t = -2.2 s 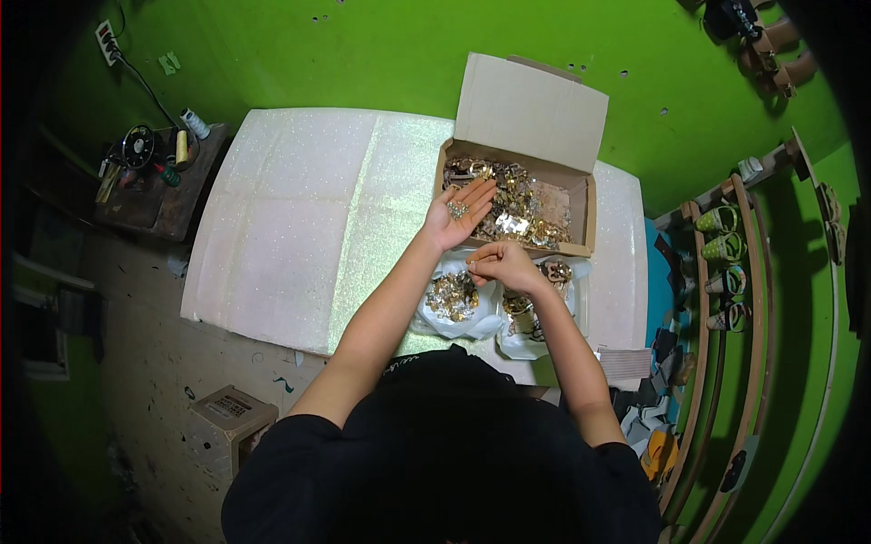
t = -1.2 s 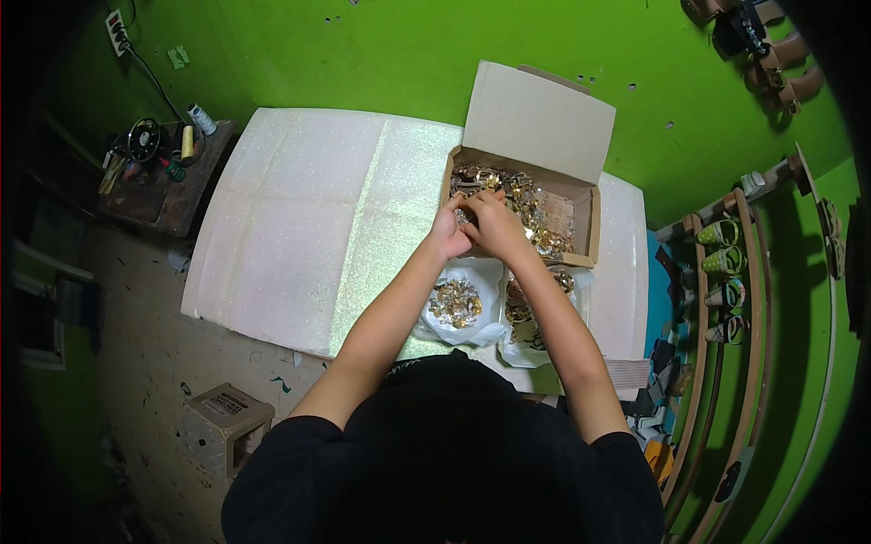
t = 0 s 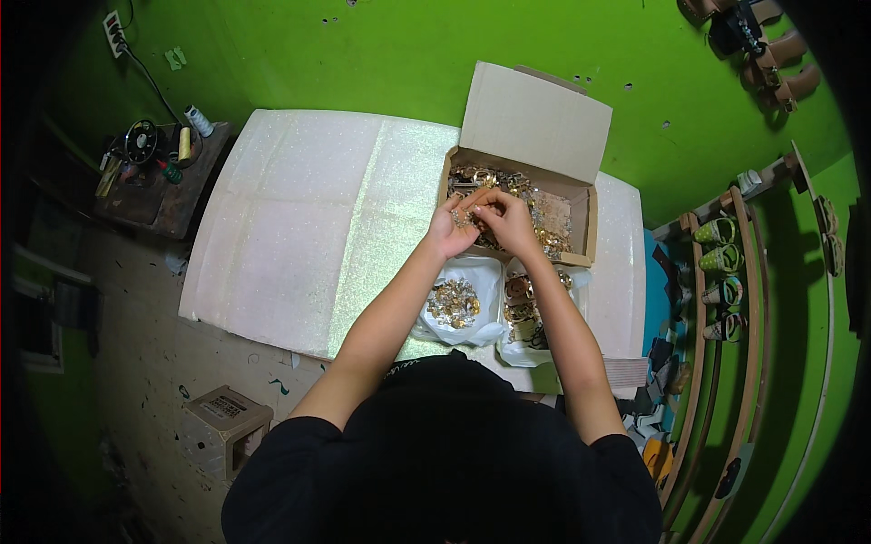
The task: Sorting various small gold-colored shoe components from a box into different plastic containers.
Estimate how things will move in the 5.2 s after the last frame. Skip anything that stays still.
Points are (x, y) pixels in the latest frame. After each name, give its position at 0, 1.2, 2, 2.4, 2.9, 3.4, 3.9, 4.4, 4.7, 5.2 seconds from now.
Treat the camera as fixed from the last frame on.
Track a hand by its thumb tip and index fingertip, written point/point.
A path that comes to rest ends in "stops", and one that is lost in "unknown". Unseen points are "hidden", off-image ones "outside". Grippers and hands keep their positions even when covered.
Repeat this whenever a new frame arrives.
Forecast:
right hand: (480, 210)/(480, 207) (477, 230)/(470, 206) (476, 217)/(477, 211) (477, 221)/(475, 213) (483, 237)/(482, 237) (475, 238)/(475, 227) (464, 228)/(468, 214) (466, 219)/(467, 212) (479, 208)/(474, 214) (486, 264)/(482, 268)

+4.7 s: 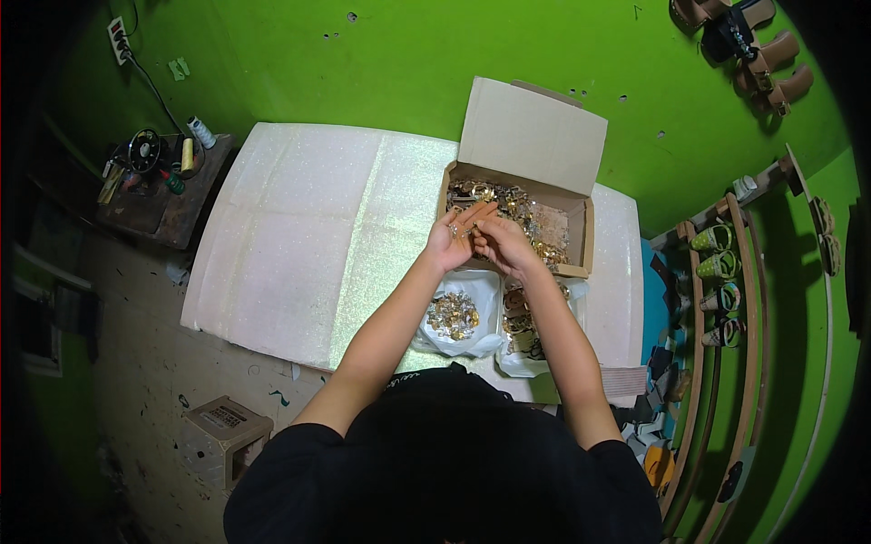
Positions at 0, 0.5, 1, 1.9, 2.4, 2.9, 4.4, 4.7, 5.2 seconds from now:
right hand: (478, 222)/(474, 228) (485, 277)/(481, 280) (465, 226)/(461, 220) (461, 223)/(466, 220) (466, 226)/(468, 223) (460, 226)/(459, 222) (462, 236)/(466, 229) stops

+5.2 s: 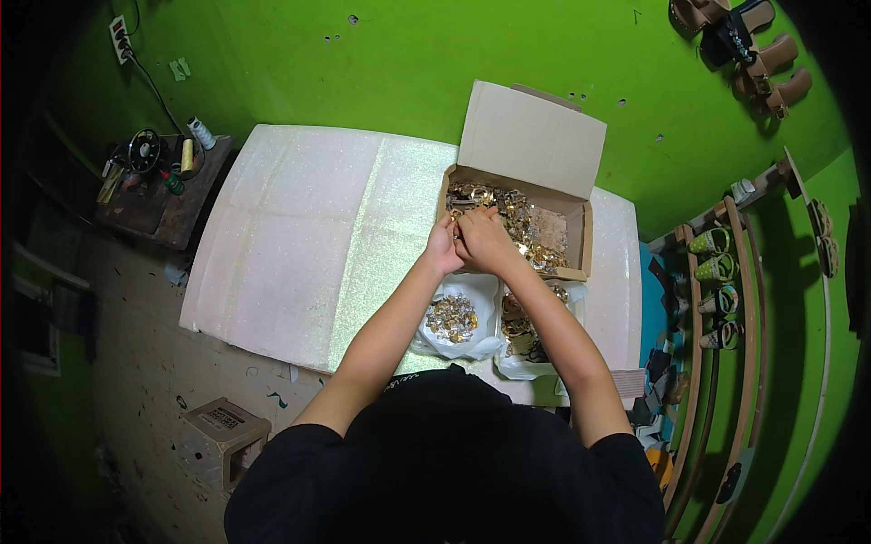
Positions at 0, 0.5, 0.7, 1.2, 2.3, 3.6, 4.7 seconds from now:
right hand: (461, 239)/(464, 227) (482, 284)/(487, 278) (487, 275)/(488, 265) (474, 234)/(469, 228) (472, 229)/(475, 225) (479, 232)/(481, 225) (482, 268)/(488, 264)

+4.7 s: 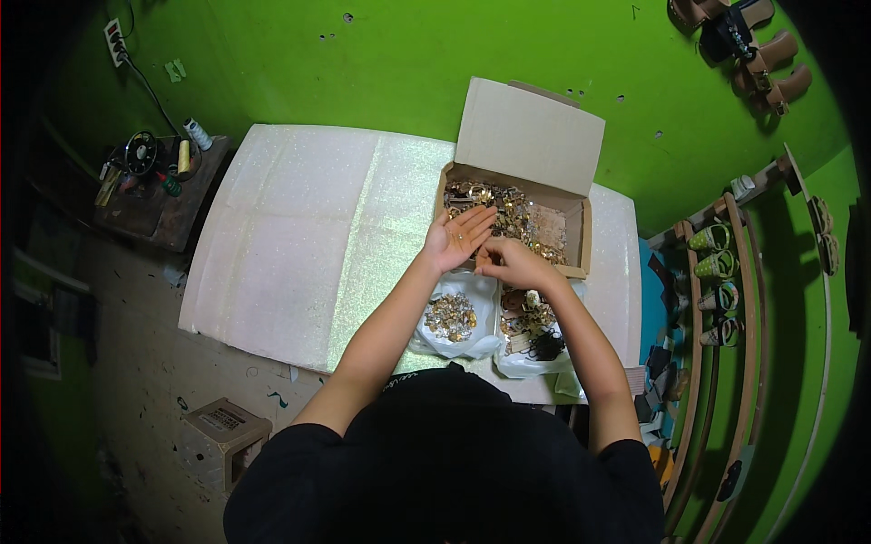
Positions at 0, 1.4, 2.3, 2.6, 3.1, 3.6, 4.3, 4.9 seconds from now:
dark cord tassel: hidden hidden hidden hidden hidden hidden (534, 161) (520, 140)
left hand: (443, 207)/(484, 206) (453, 209)/(476, 201) (483, 217)/(491, 207) (482, 226)/(480, 215) (473, 206)/(474, 201) (471, 193)/(480, 204) (471, 191)/(486, 201) (454, 191)/(485, 189)
right hand: (481, 267)/(487, 262) (475, 282)/(478, 278) (506, 253)/(516, 235) (493, 233)/(512, 219) (483, 238)/(501, 207) (500, 225)/(502, 213) (538, 156)/(540, 148) (529, 130)/(530, 121)

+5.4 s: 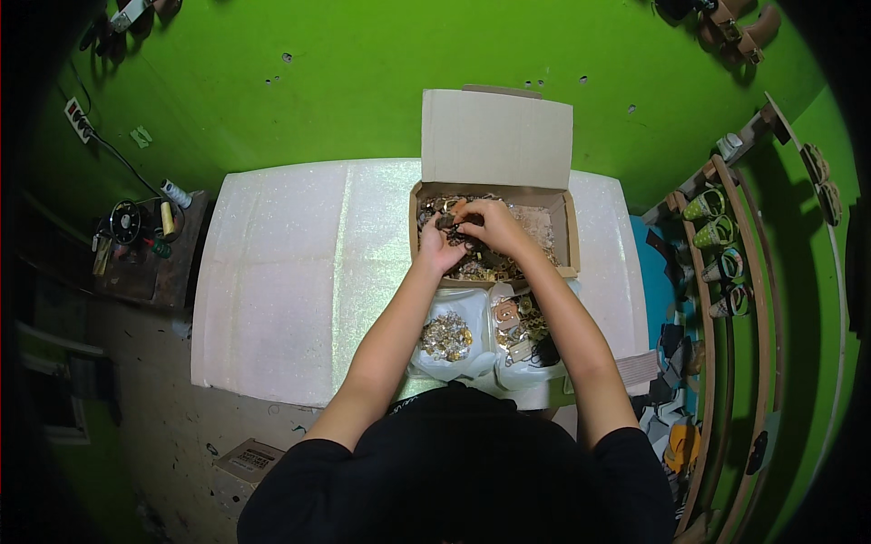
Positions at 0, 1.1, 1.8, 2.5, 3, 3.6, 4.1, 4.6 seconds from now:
dark cord tassel: (456, 235) (447, 240) (459, 251) (457, 248) (460, 243) (492, 225) (526, 182) (576, 177)
bunch of gold buckles: hidden (502, 251) (461, 232) (455, 230) (452, 222) (454, 222) (460, 229) (454, 231)
left hand: (440, 212)/(462, 203) (424, 219)/(443, 210) (444, 218)/(469, 219) (431, 216)/(456, 208) (424, 216)/(445, 208) (434, 220)/(454, 208) (439, 225)/(458, 213) (432, 225)/(452, 213)
right hand: (464, 227)/(462, 217) (502, 265)/(505, 247) (465, 223)/(462, 216) (474, 252)/(479, 239) (477, 240)/(482, 234) (505, 204)/(505, 203) (537, 163)/(533, 163) (593, 145)/(587, 140)

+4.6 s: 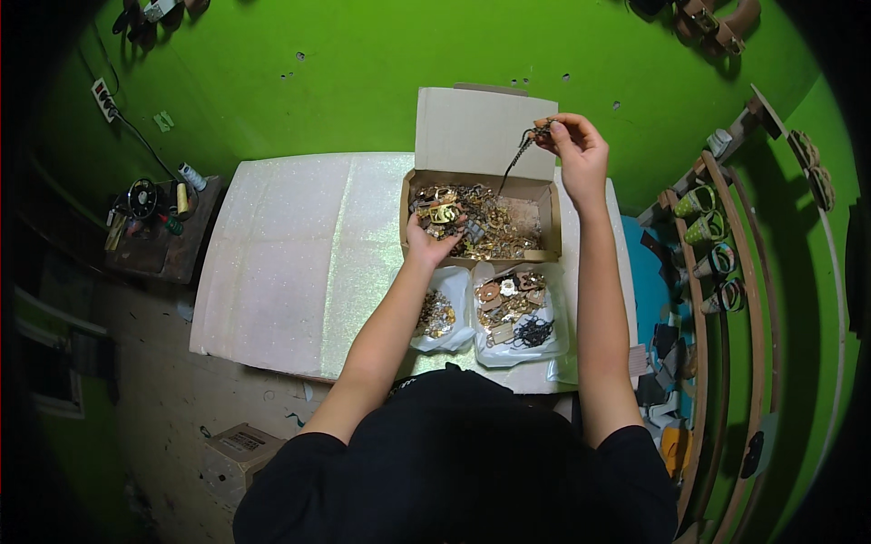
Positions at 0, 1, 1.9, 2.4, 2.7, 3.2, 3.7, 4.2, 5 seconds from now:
dark cord tassel: (527, 143) (538, 326) (528, 328) stops
bunch of gold buckles: (441, 215) (454, 231) (458, 224) (447, 212) (445, 215) (463, 220) (466, 224) (450, 211) (440, 210)
left hand: (420, 209)/(439, 199) (431, 222)/(450, 216) (433, 214)/(455, 206) (425, 204)/(448, 194) (425, 206)/(443, 199) (442, 211)/(463, 205) (445, 216)/(462, 209) (428, 205)/(451, 196) (420, 207)/(441, 196)
right hand: (553, 121)/(549, 119) (571, 313)/(570, 310) (493, 245)/(498, 227) (481, 207)/(486, 206) (497, 190)/(500, 185) (555, 272)/(557, 265) (551, 311)/(554, 307) (475, 235)/(480, 228) (472, 205)/(472, 206)

